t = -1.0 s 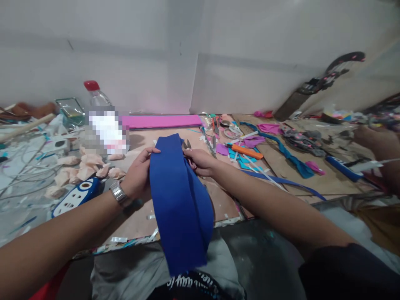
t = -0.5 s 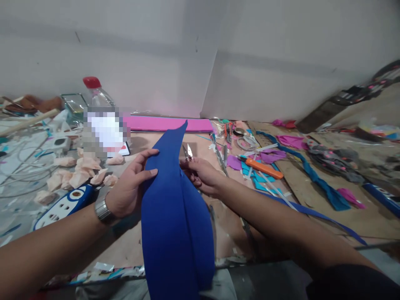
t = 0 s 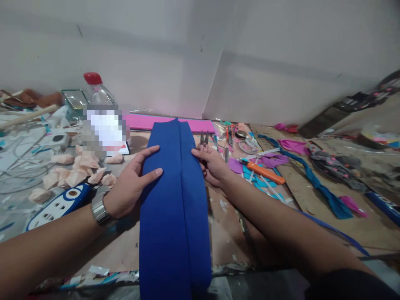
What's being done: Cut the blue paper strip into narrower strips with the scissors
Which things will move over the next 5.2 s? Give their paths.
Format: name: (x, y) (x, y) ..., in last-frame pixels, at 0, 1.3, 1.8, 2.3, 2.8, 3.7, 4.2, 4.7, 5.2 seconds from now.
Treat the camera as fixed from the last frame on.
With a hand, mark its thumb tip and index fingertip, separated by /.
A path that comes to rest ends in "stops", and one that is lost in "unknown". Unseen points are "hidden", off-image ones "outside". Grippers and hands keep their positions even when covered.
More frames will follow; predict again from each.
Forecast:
wide blue paper strip: (173, 204) (161, 193) (164, 195) (167, 193) stops
pink thread snip scissors: (204, 150) (188, 189) (186, 208) (187, 209) (185, 197) (185, 191) stops
left hand: (165, 168)/(160, 147) (161, 169)/(152, 146) (166, 176)/(161, 148) (168, 184)/(166, 150) stops
right hand: (189, 151)/(200, 154) (185, 181)/(175, 188) (187, 199)/(178, 206) (186, 196)/(180, 210) (180, 188)/(179, 200) (180, 184)/(184, 202) (179, 184)/(184, 203) (179, 185)/(183, 202) (181, 181)/(185, 200)

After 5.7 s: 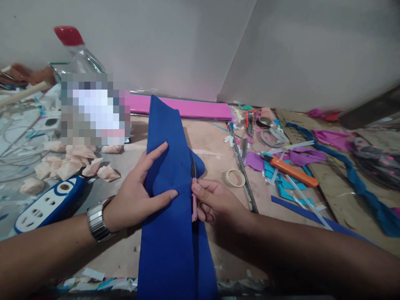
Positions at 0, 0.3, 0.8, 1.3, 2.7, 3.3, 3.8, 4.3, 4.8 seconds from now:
left hand: (177, 190)/(166, 143) (176, 187)/(165, 142) (173, 181)/(164, 144) stops
right hand: (189, 182)/(192, 202) (189, 182)/(191, 197) (189, 182)/(192, 200) (187, 183)/(192, 202) (188, 186)/(187, 195) (184, 187)/(187, 202) (186, 185)/(189, 204) stops

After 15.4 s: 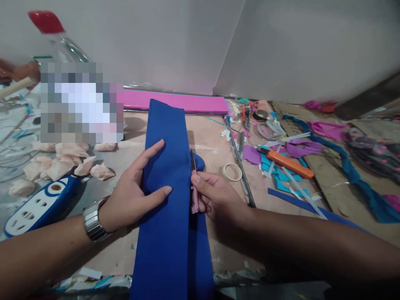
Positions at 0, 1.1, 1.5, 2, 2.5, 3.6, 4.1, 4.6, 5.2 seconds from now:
pink thread snip scissors: (194, 182) (195, 179) (197, 178) (198, 176) (200, 174) (202, 171) (202, 169) (196, 172) (185, 185)
left hand: (172, 186)/(163, 142) (173, 190)/(165, 144) (175, 193)/(168, 145) (175, 196)/(169, 147) (175, 199)/(171, 149) (176, 201)/(174, 152) (175, 198)/(170, 149) (170, 184)/(165, 147) (159, 165)/(152, 145)
right hand: (188, 173)/(192, 193) (190, 172)/(193, 192) (190, 171)/(193, 191) (192, 169)/(195, 189) (194, 166)/(197, 190) (196, 163)/(197, 183) (201, 160)/(198, 182) (197, 165)/(189, 178) (181, 184)/(182, 195)

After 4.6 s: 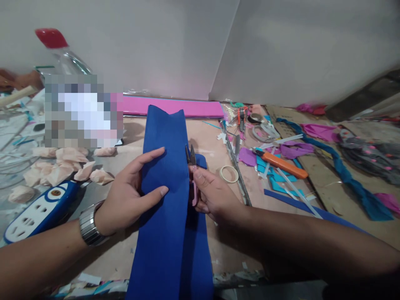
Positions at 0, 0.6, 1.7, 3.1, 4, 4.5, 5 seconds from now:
wide blue paper strip: (164, 203) (160, 203) (160, 209) (162, 211) stops
pink thread snip scissors: (193, 174) (183, 188) (183, 191) (185, 186) (185, 185) (187, 180) (188, 180)
left hand: (168, 186)/(163, 151) (157, 168)/(150, 149) (167, 182)/(160, 147) (170, 189)/(163, 148) (171, 189)/(161, 148) (172, 190)/(165, 150) (173, 190)/(166, 150)
right hand: (193, 167)/(186, 181) (178, 186)/(180, 197) (176, 190)/(181, 205) (177, 185)/(183, 206) (178, 182)/(184, 206) (182, 176)/(184, 200) (182, 177)/(185, 198)

